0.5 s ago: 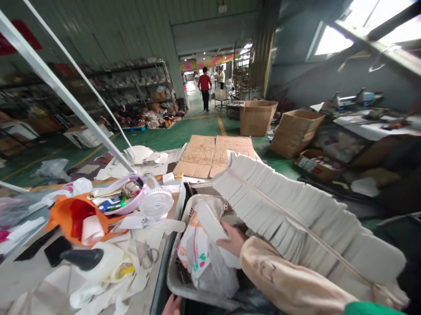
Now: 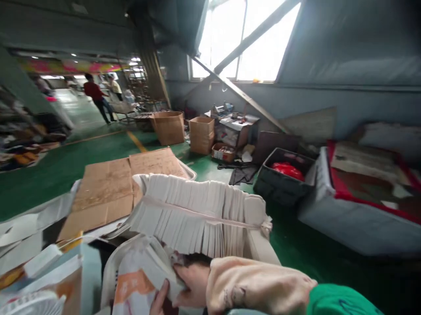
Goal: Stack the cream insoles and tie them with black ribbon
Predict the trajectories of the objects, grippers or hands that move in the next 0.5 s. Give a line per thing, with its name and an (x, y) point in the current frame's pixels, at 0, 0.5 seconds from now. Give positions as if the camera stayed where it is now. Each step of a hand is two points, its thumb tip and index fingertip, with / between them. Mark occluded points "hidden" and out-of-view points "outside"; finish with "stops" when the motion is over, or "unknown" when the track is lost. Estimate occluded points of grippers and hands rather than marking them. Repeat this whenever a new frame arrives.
small stack of cream insoles: (164, 271) (148, 250)
left hand: (169, 288)/(170, 281) (140, 247)/(146, 238)
right hand: (173, 310)/(176, 279) (276, 225)/(281, 220)

